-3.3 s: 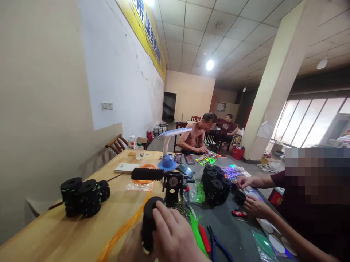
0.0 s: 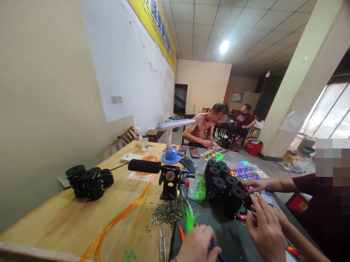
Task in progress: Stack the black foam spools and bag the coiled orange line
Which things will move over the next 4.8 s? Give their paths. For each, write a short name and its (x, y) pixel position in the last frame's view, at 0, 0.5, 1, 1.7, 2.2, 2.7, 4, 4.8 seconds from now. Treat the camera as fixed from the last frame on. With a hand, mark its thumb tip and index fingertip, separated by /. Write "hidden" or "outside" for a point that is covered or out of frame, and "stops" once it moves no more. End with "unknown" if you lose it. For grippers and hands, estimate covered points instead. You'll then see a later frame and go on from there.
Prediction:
stack of black foam spools: (92, 185) (92, 185) (92, 185) (91, 185) (92, 185) (120, 199) (219, 203) (220, 203)
left hand: (215, 252)/(213, 244) (125, 221)/(124, 226) (89, 206)/(80, 203) (94, 195)/(92, 192) (94, 198)/(92, 196) (126, 216)/(122, 209) (212, 214)/(210, 209) (214, 218)/(209, 207)
right hand: (249, 210)/(253, 196) (175, 209)/(171, 196) (111, 197)/(101, 188) (99, 186)/(90, 179) (97, 190)/(88, 182) (118, 214)/(114, 198) (226, 217)/(220, 202) (228, 216)/(223, 202)

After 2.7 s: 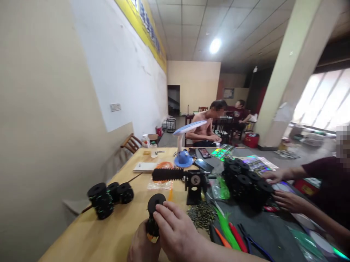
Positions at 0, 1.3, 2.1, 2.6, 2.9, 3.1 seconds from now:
stack of black foam spools: (155, 214) (249, 201) (250, 200) (251, 202) (254, 201) (254, 201)
left hand: (159, 229)/(151, 223) (241, 213)/(237, 208) (244, 215)/(235, 205) (244, 222)/(235, 205) (188, 210)/(182, 205) (150, 212)/(140, 210)
right hand: (164, 231)/(154, 214) (264, 214)/(254, 199) (265, 213)/(257, 199) (269, 215)/(261, 202) unknown

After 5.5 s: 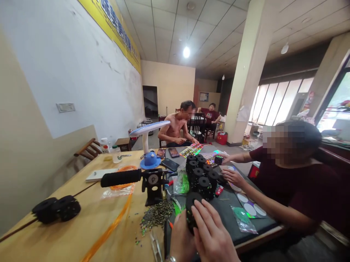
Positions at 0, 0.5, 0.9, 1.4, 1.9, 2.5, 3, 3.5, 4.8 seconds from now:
stack of black foam spools: (193, 210) (220, 201) (218, 200) (218, 198) (217, 195) (218, 195) (216, 192) stops
short stack of black foam spools: (67, 208) (67, 208) (67, 208) (67, 208) (67, 208) (67, 208) (67, 208) (67, 208) (75, 206)
left hand: (193, 224)/(190, 214) (216, 214)/(208, 203) (214, 216)/(207, 203) (213, 216)/(211, 218) (210, 212)/(211, 216) (217, 223)/(215, 221) (202, 231)/(199, 233) (68, 237)/(55, 239) (56, 221)/(47, 216)
right hand: (203, 226)/(193, 210) (229, 208)/(223, 196) (227, 206)/(221, 194) (226, 203)/(221, 192) (226, 198)/(221, 188) (227, 200)/(222, 189) (227, 201)/(227, 188) unknown

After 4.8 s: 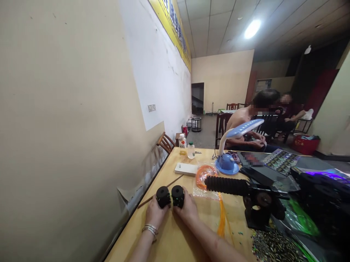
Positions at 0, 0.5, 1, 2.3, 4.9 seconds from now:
short stack of black foam spools: (163, 197) (199, 222) outside outside outside
short stack of black foam spools: (178, 196) (220, 227) outside outside outside
right hand: (178, 208)/(184, 188) (216, 249)/(218, 213) outside outside outside

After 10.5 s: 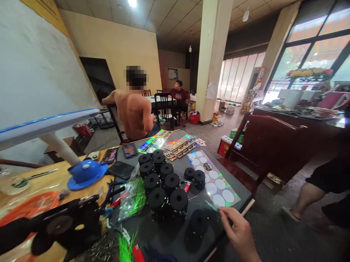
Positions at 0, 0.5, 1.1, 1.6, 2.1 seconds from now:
small bag of green beads: (214, 207) outside outside outside outside

